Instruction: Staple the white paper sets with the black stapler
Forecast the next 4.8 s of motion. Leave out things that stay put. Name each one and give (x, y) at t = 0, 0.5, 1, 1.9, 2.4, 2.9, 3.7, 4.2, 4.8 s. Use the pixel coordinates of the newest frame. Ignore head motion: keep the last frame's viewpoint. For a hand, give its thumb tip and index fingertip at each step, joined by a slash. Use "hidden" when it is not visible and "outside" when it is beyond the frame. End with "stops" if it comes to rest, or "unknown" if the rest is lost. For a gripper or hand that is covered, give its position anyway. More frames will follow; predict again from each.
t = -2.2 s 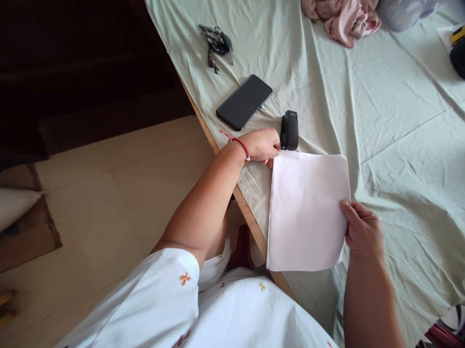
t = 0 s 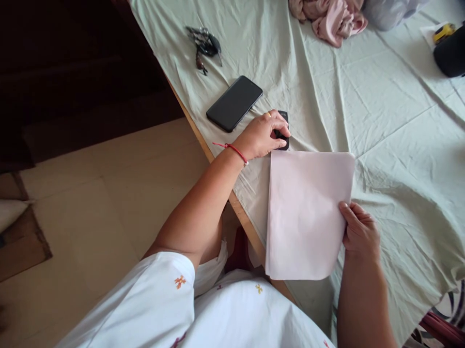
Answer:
stack of white paper sheets: (309, 215) (310, 222) (307, 210) (308, 210) (306, 210) (307, 209) (306, 214) (304, 217) (329, 156)
right hand: (340, 203)/(339, 206) (345, 210)/(345, 210) (338, 204)/(339, 206) (339, 203)/(339, 209) (338, 203)/(338, 210) (338, 203)/(337, 207) (338, 204)/(337, 207) (338, 206)/(338, 204) (398, 220)/(366, 198)

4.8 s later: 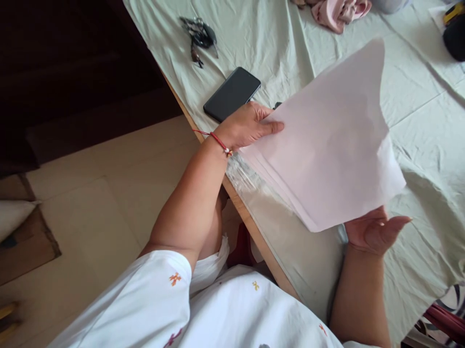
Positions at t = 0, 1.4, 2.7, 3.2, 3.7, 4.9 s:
stack of white paper sheets: (331, 147) (350, 154) (321, 207) (318, 209) (317, 212) (321, 213)
black stapler: (278, 104) (278, 104) (278, 104) (278, 104) (282, 121) (282, 130)
left hand: (289, 128)/(284, 134) (286, 147)/(266, 152) (308, 175)/(285, 168) (271, 157)/(263, 161) (285, 112)/(282, 114) (289, 126)/(292, 121)
right hand: (403, 212)/(370, 190) (348, 202)/(373, 186) unknown

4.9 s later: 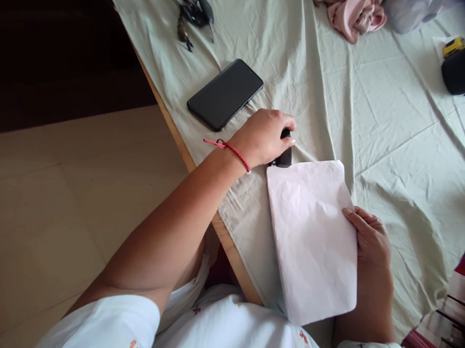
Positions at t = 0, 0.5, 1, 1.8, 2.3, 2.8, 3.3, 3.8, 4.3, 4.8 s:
stack of white paper sheets: (314, 240) (317, 242) (316, 243) (318, 237) (318, 237) (324, 224) (313, 210) (316, 221) (311, 219) (311, 216)
black stapler: (284, 147) (284, 147) (280, 142) (281, 143) (282, 144) (282, 145) (297, 128) stops
left hand: (292, 141)/(295, 135) (289, 147)/(291, 132) (271, 168)/(261, 167) (277, 139)/(268, 153) (281, 157)/(269, 159) (282, 152)/(268, 152) (307, 120)/(298, 152) (302, 155)/(277, 154) (300, 149)/(275, 154) (300, 159)/(281, 155)
right hand: (340, 211)/(343, 211) (342, 211)/(347, 212) (343, 212)/(348, 211) (345, 212)/(350, 211) (345, 212)/(349, 211) (356, 212)/(358, 214) (345, 210)/(343, 212) (336, 214)/(338, 214) (338, 211)/(337, 209) (339, 210)/(338, 210)

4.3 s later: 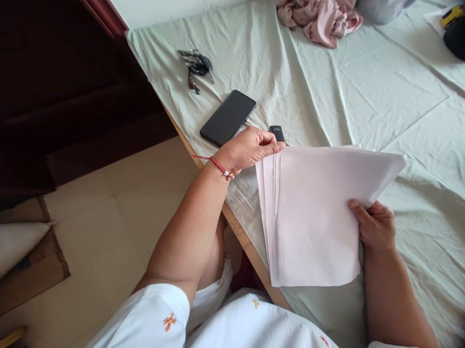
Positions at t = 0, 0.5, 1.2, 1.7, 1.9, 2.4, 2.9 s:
stack of white paper sheets: (318, 212) (318, 209) (315, 211) (316, 220) (313, 218) (312, 225) (328, 163)
left hand: (292, 149)/(272, 157) (294, 158)/(278, 157) (300, 152)/(274, 158) (303, 145)/(276, 156) (306, 128)/(289, 159) (299, 164)/(294, 167) (288, 122)/(273, 129)
right hand: (348, 203)/(349, 201) (349, 201)/(349, 202) (342, 209)/(347, 207) (341, 215)/(348, 215) (340, 216)/(346, 215) (340, 216)/(345, 216) (366, 205)/(372, 182)

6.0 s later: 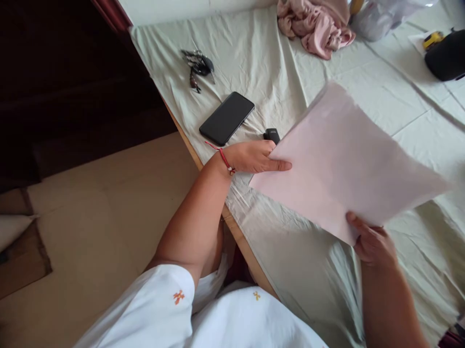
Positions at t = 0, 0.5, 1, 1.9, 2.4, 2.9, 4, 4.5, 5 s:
stack of white paper sheets: (344, 166) (335, 219) (332, 226) (314, 237) (315, 230) (312, 230) (311, 220) (307, 222) (305, 219)
black stapler: (272, 136) (272, 136) (272, 136) (276, 152) (277, 149) (274, 151) (276, 142) stops
left hand: (294, 171)/(276, 173) (307, 205)/(283, 199) (276, 204)/(274, 204) (277, 144)/(273, 149) (280, 156)/(286, 153) (277, 160)/(284, 158) (284, 169)/(279, 170) (283, 173)/(276, 174) (293, 165)/(267, 164)
right hand: (344, 214)/(348, 208) (384, 229)/(422, 212) (369, 217)/(371, 217) (341, 209)/(344, 211) (340, 207)/(344, 209) (341, 208)/(343, 211) (344, 218)/(345, 220) (339, 220)/(340, 213) (338, 219)/(339, 213)

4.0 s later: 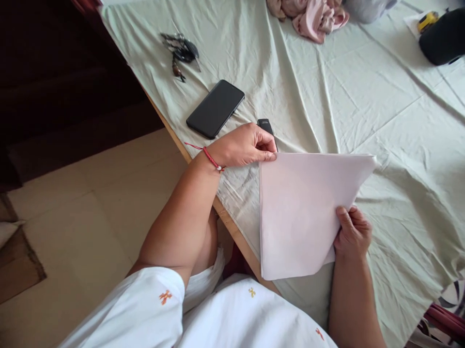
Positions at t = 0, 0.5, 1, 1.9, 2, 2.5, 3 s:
stack of white paper sheets: (307, 211) (303, 213) (301, 210) (301, 209) (301, 212) (299, 216) (308, 191)
left hand: (278, 160)/(273, 161) (277, 165)/(269, 166) (287, 155)/(260, 156) (274, 155)/(262, 157) (276, 155)/(265, 159) (284, 166)/(269, 170) (284, 153)/(273, 157)
right hand: (339, 208)/(340, 209) (334, 209)/(336, 203) (333, 209)/(335, 202) (333, 208)/(336, 202) (333, 209)/(335, 202) (330, 211)/(334, 206) (373, 218)/(351, 206)

